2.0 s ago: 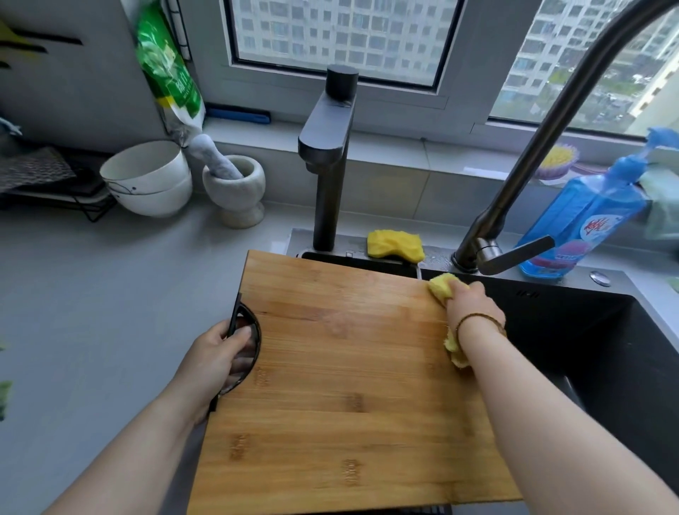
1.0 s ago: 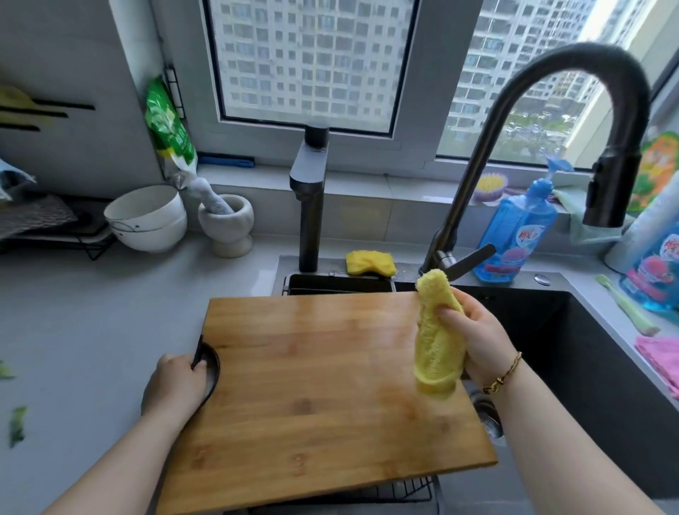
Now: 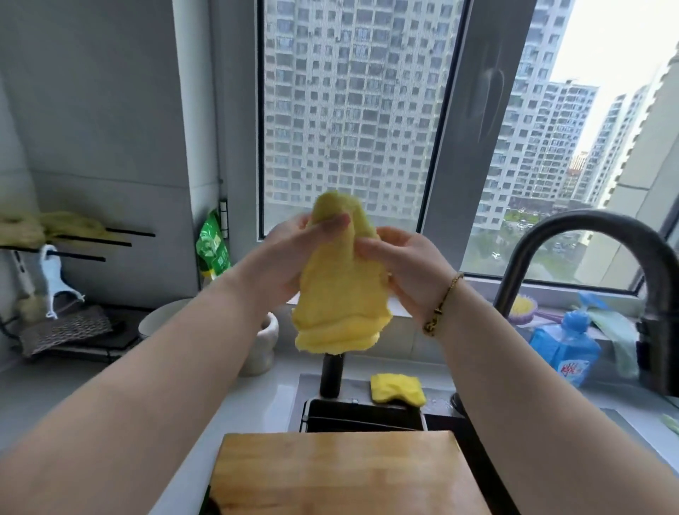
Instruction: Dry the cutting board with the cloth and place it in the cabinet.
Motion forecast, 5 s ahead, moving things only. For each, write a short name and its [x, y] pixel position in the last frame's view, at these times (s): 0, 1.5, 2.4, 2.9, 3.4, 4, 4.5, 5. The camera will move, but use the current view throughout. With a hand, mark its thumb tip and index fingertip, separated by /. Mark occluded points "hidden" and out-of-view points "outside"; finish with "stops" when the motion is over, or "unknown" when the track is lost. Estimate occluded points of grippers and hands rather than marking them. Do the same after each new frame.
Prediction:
yellow cloth: [339, 278] [335, 303] stops
left hand: [369, 230]/[361, 227] [215, 361]/[223, 364] unknown
right hand: [348, 241]/[345, 239] [358, 378]/[356, 382] unknown

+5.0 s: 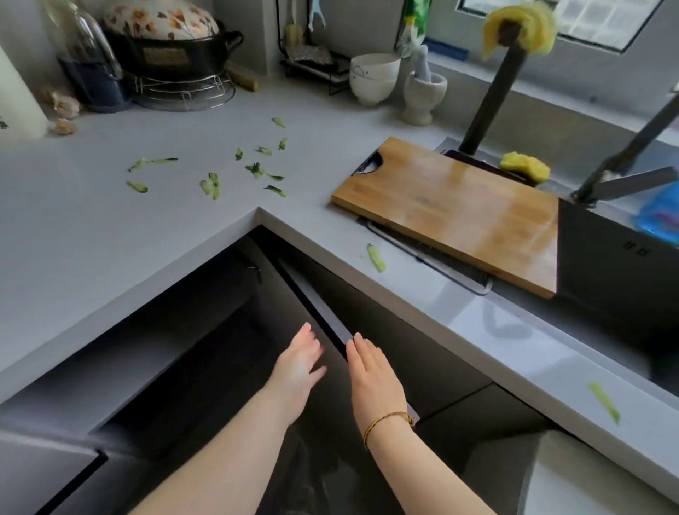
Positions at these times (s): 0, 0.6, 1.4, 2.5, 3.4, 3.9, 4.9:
wooden cutting board: [456, 210] [456, 210] [456, 202] [421, 186] outside [96, 454] [181, 431]
grey cabinet door: [324, 340] [341, 344] [315, 297] stops
left hand: [316, 345]/[308, 322] [334, 321]/[337, 297] [368, 176]/[360, 165] [332, 123]/[325, 134] outside outside [89, 448]/[99, 461]
right hand: [356, 376]/[351, 324] [389, 419]/[389, 372] [541, 251]/[568, 255] [532, 207]/[527, 214] [263, 336]/[304, 318] [276, 385]/[290, 366] [246, 353]/[259, 355]

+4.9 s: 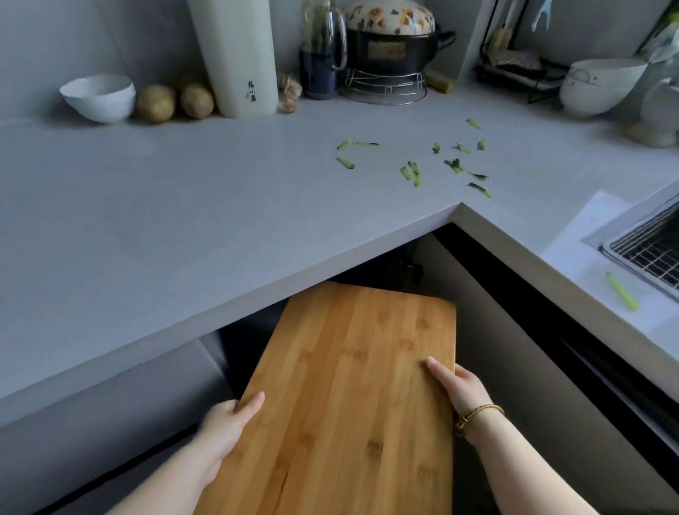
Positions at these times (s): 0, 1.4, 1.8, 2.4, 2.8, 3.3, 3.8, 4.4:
wooden cutting board: [350, 409] [326, 361] [331, 355] [323, 320] [328, 310] [316, 321] stops
grey cabinet door: [536, 366] [536, 366] [536, 366] [536, 366] [536, 366] [536, 366] [524, 381] [468, 385]
left hand: [265, 390]/[266, 406] [273, 360]/[273, 375] [291, 362]/[270, 363] [343, 361]/[326, 318] [332, 339]/[316, 300] [391, 325]/[390, 301] [632, 369]/[547, 325] [569, 416]/[509, 341]
right hand: [422, 352]/[424, 359] [382, 332]/[388, 342] [384, 360]/[389, 376] [380, 317]/[380, 323] [375, 305]/[369, 300] [441, 343]/[445, 321] outside [646, 493]/[610, 458]

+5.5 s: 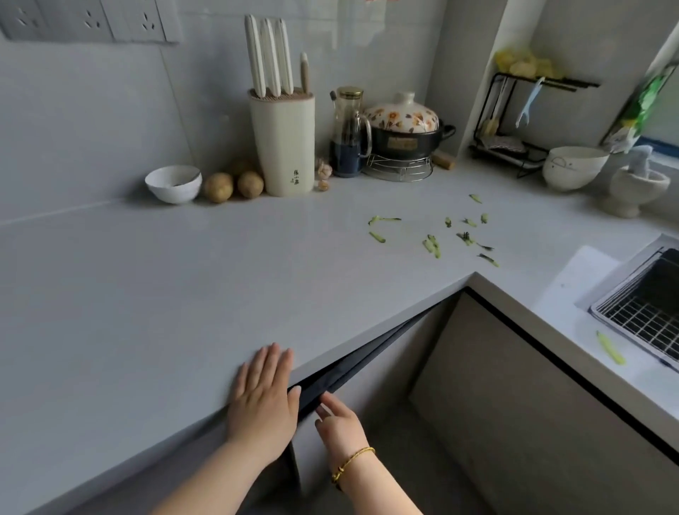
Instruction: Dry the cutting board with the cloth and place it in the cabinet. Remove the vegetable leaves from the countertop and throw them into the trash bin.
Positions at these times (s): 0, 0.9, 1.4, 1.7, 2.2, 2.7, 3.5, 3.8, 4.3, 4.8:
grey cabinet door: [355, 388] [373, 378] [373, 378] hidden hidden hidden hidden hidden hidden hidden
left hand: [298, 387]/[284, 404] [357, 322]/[356, 336] [380, 237]/[388, 222] [386, 234]/[391, 232] [376, 216]/[373, 218] [373, 212]/[375, 209] [386, 199]/[397, 195] [396, 194]/[403, 192] [388, 203]/[401, 193] [388, 208]/[396, 203]
right hand: [326, 433]/[308, 392] [423, 340]/[407, 329] [454, 251]/[449, 246] [438, 234]/[434, 229] [400, 214]/[392, 204] [394, 211]/[390, 217] [436, 198]/[431, 196] [421, 242]/[433, 241] [437, 236]/[434, 236] [427, 229]/[424, 233]

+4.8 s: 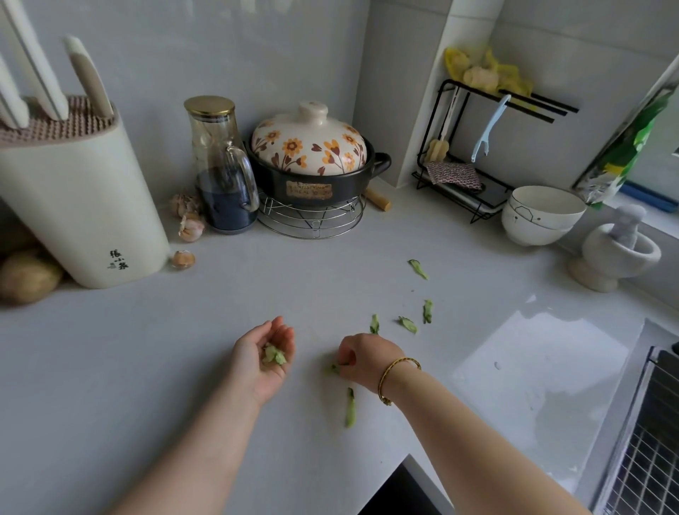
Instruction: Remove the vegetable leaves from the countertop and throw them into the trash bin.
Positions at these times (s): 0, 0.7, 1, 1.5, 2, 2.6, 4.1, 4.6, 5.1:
pale green vegetable scraps: [335, 368] [326, 344] [300, 348] [298, 351] [303, 356] [321, 357] [305, 349] [336, 351] [353, 335]
green vegetable strip: [350, 408] [350, 408] [350, 408] [350, 408] [353, 408] [424, 409] hidden hidden hidden
dark leafy vegetable scraps: [398, 363] [398, 363] [398, 363] [398, 363] [398, 363] [398, 363] [396, 354] [381, 320] hidden
left hand: [275, 321]/[284, 321] [309, 319]/[331, 319] [297, 319]/[306, 321] [300, 322]/[311, 325] [305, 326]/[315, 328] [326, 328]/[334, 331] [308, 321]/[317, 324] [332, 319]/[349, 330] [349, 306]/[366, 313]
right hand: [340, 359]/[338, 356] [334, 319]/[326, 319] [348, 384]/[362, 382] [390, 390]/[382, 393] [361, 404]/[361, 393] [442, 408]/[434, 394] [405, 359]/[407, 362] [377, 319]/[373, 320] [388, 306]/[388, 299]

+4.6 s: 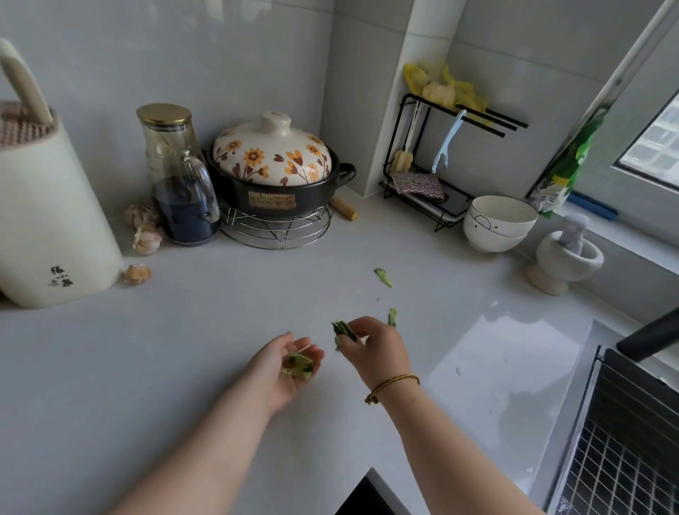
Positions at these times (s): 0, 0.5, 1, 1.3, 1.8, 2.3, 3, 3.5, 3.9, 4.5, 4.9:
pale green vegetable scraps: [298, 365] [315, 348] [284, 343] [288, 331] [312, 319] [315, 322] [314, 324] [309, 321] [303, 317] [299, 336] [355, 386]
narrow green vegetable scrap: [393, 316] [393, 316] [393, 316] [393, 316] [393, 316] [393, 316] [393, 316] [382, 311] [380, 292] [377, 363] [422, 402]
tapered green vegetable scrap: [383, 277] [383, 277] [383, 277] [383, 277] [383, 277] [383, 277] [383, 277] [383, 277] [376, 272] [365, 351] [417, 376]
left hand: [295, 332]/[311, 343] [312, 318]/[328, 325] [284, 312]/[297, 313] [282, 298]/[304, 292] [296, 288]/[325, 283] [302, 289]/[326, 288] [306, 290]/[327, 291] [302, 287]/[321, 288] [296, 282]/[315, 280] [295, 297]/[315, 298] [353, 343]/[372, 350]
right hand: [339, 331]/[335, 332] [350, 317]/[351, 310] [341, 329]/[339, 326] [345, 333]/[338, 336] [368, 329]/[356, 328] [378, 332]/[369, 336] [391, 353]/[390, 351] [391, 313]/[385, 303] [374, 285]/[382, 282] [375, 345]/[367, 344] [407, 378]/[429, 389]

